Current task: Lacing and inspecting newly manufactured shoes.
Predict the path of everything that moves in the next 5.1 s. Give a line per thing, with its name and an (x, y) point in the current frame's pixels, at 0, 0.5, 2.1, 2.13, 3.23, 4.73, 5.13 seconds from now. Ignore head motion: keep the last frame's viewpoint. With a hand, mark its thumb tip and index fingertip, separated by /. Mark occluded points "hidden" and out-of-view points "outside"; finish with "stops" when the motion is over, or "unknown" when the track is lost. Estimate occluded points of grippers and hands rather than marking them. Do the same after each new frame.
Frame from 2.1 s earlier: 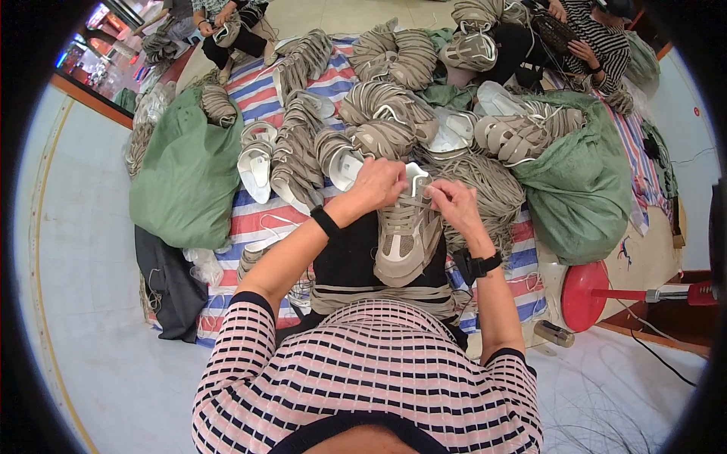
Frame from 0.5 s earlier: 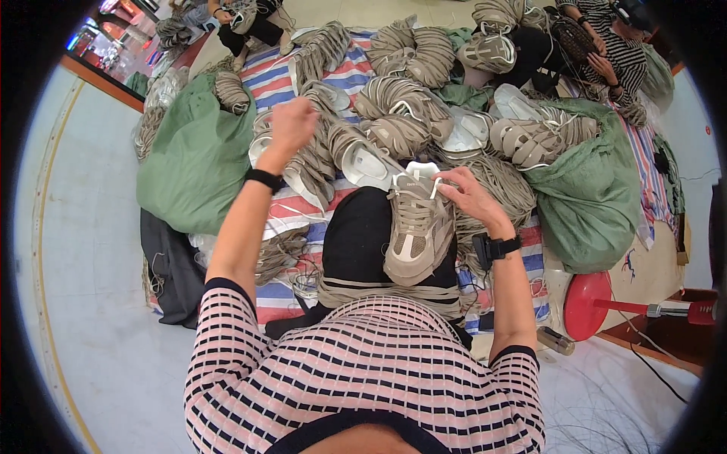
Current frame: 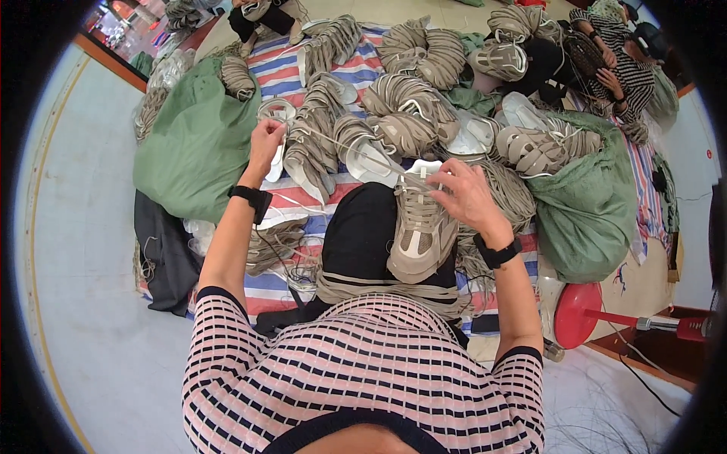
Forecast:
beige shoelace: (392, 173) (377, 174) (423, 202) (423, 202) (439, 194) (427, 211) (424, 209)
left hand: (284, 125)/(280, 129) (276, 95)/(282, 103) (399, 186)/(397, 187) (399, 186)/(397, 186) (393, 201)/(391, 193) (435, 191)/(441, 185) (432, 188)/(433, 181)
right hand: (434, 193)/(430, 183) (398, 185)/(409, 180) (437, 169)/(430, 170) (426, 178)/(419, 179) (523, 155)/(517, 155) (444, 187)/(449, 189) (445, 187)/(448, 200)

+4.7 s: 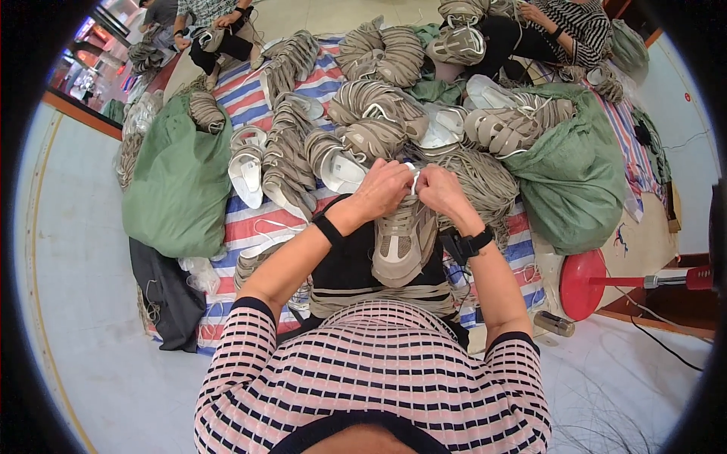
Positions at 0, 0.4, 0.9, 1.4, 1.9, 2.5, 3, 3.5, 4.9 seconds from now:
beige and white shoe upper: (403, 233) (402, 231) (404, 227) (407, 226) (409, 225) (424, 220) (503, 158) (526, 194) (497, 132)
beige shoelace: (403, 211) (399, 210) (396, 204) (400, 204) (403, 200) (421, 202) hidden hidden hidden
beige and white shoe upper: hidden hidden hidden hidden hidden hidden (427, 234) (417, 233) (415, 221)
left hand: (407, 191)/(412, 183) (404, 188)/(404, 180) (302, 184)/(299, 174) (384, 200)/(385, 188) (345, 163)/(344, 159) (371, 235)/(374, 229) (386, 230)/(389, 224) (412, 205)/(401, 184) (409, 193)/(376, 172)
right hand: (417, 184)/(422, 185) (416, 184)/(422, 197) (437, 182)/(429, 185) (412, 192)/(412, 186) (445, 173)/(444, 164) (430, 164)/(424, 156) (503, 173)/(496, 165) (548, 180)/(536, 163) (440, 151)/(428, 147)

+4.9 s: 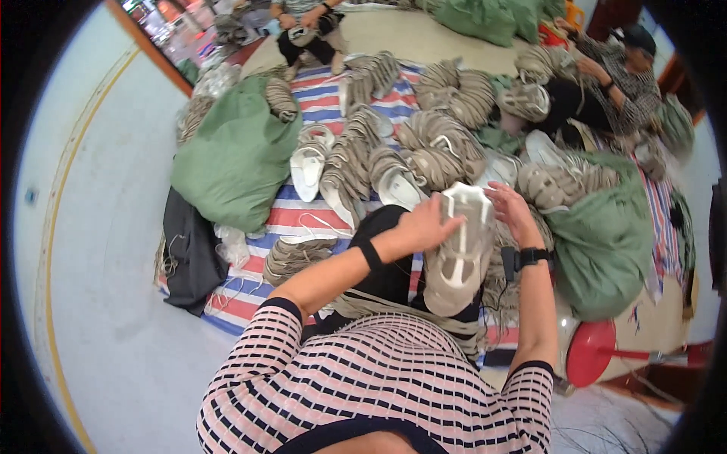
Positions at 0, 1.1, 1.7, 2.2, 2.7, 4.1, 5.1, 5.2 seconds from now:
beige and white shoe upper: (459, 250) (448, 252) (441, 247) (437, 243) (435, 243) (430, 246) stops
beige shoelace: hidden hidden hidden (435, 314) (445, 302) (444, 237) (443, 254) (443, 253)
left hand: (462, 220)/(435, 196) (426, 239)/(418, 228) (441, 265)/(443, 229) (437, 286)/(439, 275) (429, 304)/(433, 290) (451, 218)/(445, 220) (440, 254)/(440, 248) (440, 252)/(440, 246)
right hand: (496, 191)/(485, 186) (459, 198)/(448, 194) (470, 204)/(467, 196) (461, 326)/(467, 328) (469, 293)/(472, 286) (462, 217)/(452, 213) (452, 255)/(450, 257) (451, 254)/(450, 255)

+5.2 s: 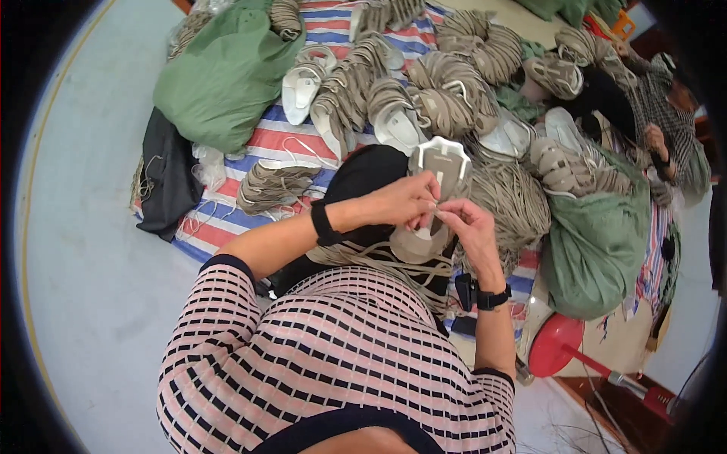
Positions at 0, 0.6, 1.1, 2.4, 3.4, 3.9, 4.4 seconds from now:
beige shoelace: (435, 209) (430, 209) (429, 210) (415, 194) (427, 201) (416, 198) (421, 197)
left hand: (432, 207)/(433, 200) (422, 197)/(407, 193) (423, 201)/(409, 194) (189, 90)/(183, 93) (445, 130)/(450, 147) (383, 107)/(391, 119) (389, 118)/(392, 132)
right hand: (444, 212)/(443, 212) (453, 211)/(454, 205) (444, 211)/(445, 205) (513, 248)/(513, 243) (446, 164)/(446, 153) (538, 179)/(537, 179) (625, 214)/(624, 183)

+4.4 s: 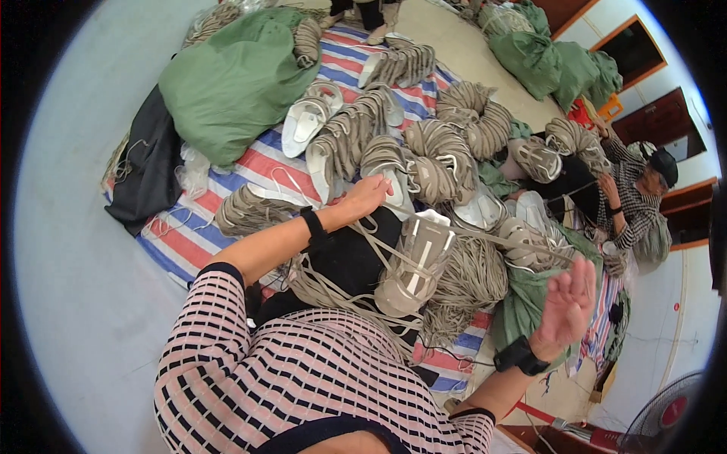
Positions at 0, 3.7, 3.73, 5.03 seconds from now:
beige shoelace: (411, 261) (637, 174) (642, 175) (629, 270)
left hand: (388, 179)/(386, 192) (409, 276)/(421, 216) (409, 275)/(422, 216) (440, 270)/(438, 263)

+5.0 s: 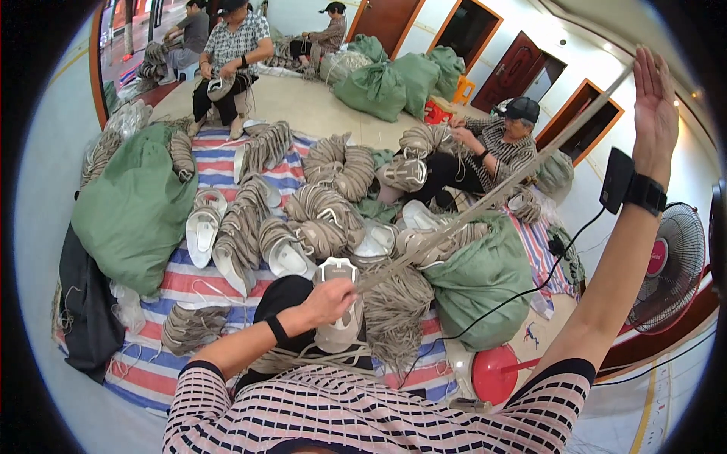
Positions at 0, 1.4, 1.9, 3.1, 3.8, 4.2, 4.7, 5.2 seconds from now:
beige shoelace: (483, 204) (308, 308) (317, 303) (323, 307) (330, 307) (321, 304) (323, 304) (355, 293)
left hand: (354, 298)/(350, 294) (237, 315)/(233, 320) (341, 329)/(341, 326) (318, 310)/(315, 310) (321, 308)/(323, 293) (314, 310)/(313, 297) (321, 311)/(316, 300) (336, 306)/(333, 294)
right hand: (666, 72)/(653, 56) (364, 334)/(363, 344) (344, 333)/(340, 329) (330, 304)/(321, 306) (340, 293)/(332, 290) (330, 299)/(326, 295) (329, 302)/(327, 297) (443, 245)/(443, 244)

